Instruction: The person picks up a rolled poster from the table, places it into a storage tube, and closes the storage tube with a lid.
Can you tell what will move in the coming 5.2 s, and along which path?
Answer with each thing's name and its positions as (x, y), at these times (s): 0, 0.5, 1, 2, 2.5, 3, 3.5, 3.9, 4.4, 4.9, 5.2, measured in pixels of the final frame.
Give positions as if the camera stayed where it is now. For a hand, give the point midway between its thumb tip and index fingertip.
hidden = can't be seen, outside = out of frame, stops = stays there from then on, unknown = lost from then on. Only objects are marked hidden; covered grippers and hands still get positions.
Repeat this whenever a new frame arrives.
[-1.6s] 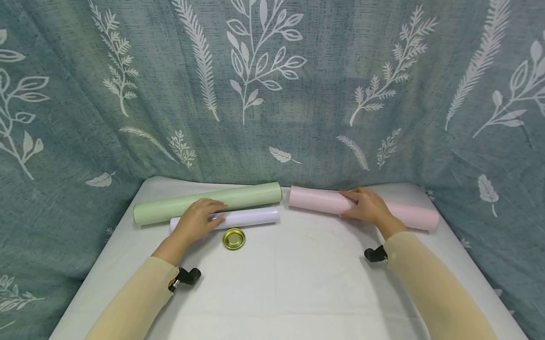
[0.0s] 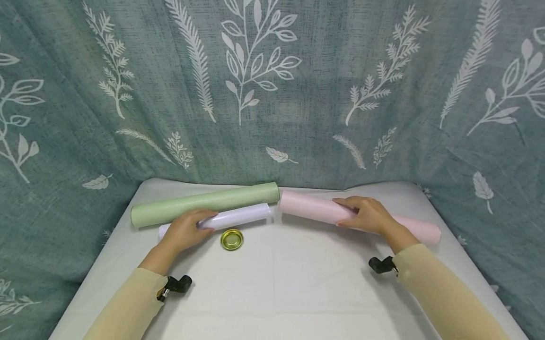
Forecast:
pink storage tube: (359, 216) (358, 218) (355, 218) (347, 222) (341, 222) (338, 224) (334, 225) (334, 226) (336, 226) (340, 225) (342, 226)
rolled lavender-white poster: (215, 221) (212, 220) (217, 220) (228, 222) (234, 223) (241, 223) (245, 224) (247, 225) (249, 224) (251, 222) (253, 221)
left hand: (224, 219) (222, 219) (225, 220) (238, 222) (243, 222) (249, 223) (252, 223) (252, 223) (239, 219) (220, 217) (215, 217)
right hand: (339, 211) (339, 213) (337, 214) (331, 220) (326, 221) (322, 222) (319, 223) (318, 224) (321, 224) (324, 223) (326, 223)

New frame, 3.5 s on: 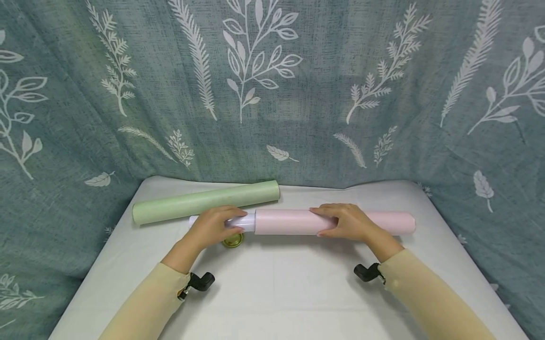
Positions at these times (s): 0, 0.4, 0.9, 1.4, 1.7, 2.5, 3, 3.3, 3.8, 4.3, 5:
left hand: (252, 220) (253, 221) (239, 217) (221, 215) (216, 215) (216, 212) (216, 210) (219, 212) (228, 212) (238, 211) (248, 213)

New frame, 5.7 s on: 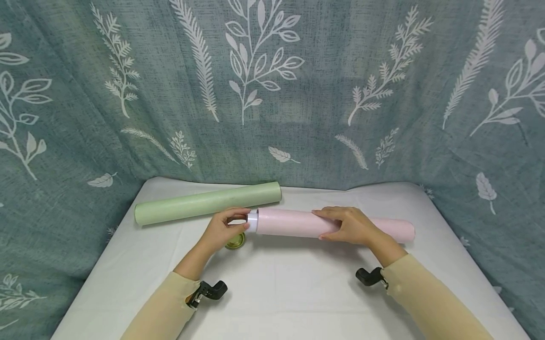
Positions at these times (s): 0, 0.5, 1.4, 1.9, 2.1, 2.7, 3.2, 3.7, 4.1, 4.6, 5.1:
round gold lid: (235, 241) (235, 241) (235, 241) (235, 241) (235, 241) (233, 238) (233, 238) (233, 238) (232, 238) (233, 236) (237, 230)
left hand: (258, 216) (261, 218) (263, 219) (253, 220) (248, 222) (243, 229) (245, 233) (245, 235) (245, 235) (246, 233) (248, 227)

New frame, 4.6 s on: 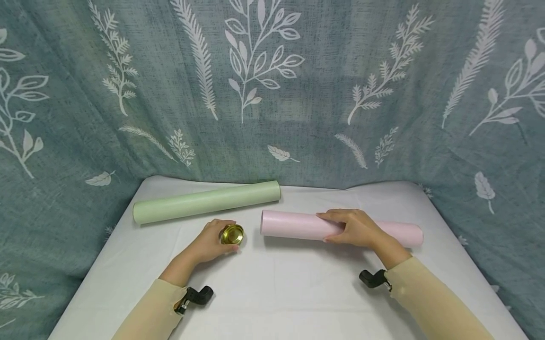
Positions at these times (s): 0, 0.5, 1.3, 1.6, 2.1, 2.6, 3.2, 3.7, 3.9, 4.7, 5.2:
round gold lid: (232, 235) (236, 229) (247, 223) (250, 223) (255, 222) stops
left hand: (246, 232) (247, 226) (256, 220) (259, 219) (263, 220) (264, 221) (265, 221) (265, 221) (266, 220) (269, 220) (267, 224)

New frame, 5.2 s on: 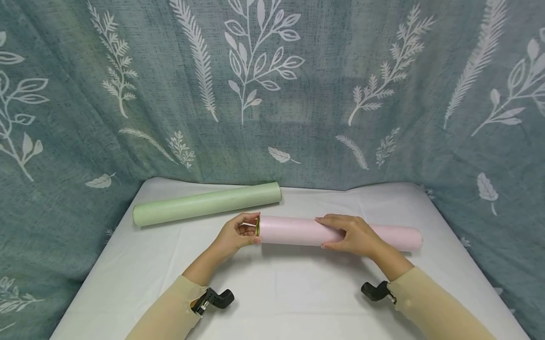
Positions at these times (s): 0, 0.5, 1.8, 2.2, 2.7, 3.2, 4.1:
pink storage tube: (341, 233) (340, 235) (353, 224) (358, 220) (362, 215) (363, 209) (358, 203)
round gold lid: (258, 228) (259, 228) (272, 218) (277, 213) (284, 207) (289, 201) (287, 199)
left hand: (268, 225) (269, 225) (256, 226) (245, 223) (236, 220) (220, 218) (206, 219)
right hand: (324, 232) (325, 232) (336, 222) (339, 218) (342, 212) (344, 206) (343, 200)

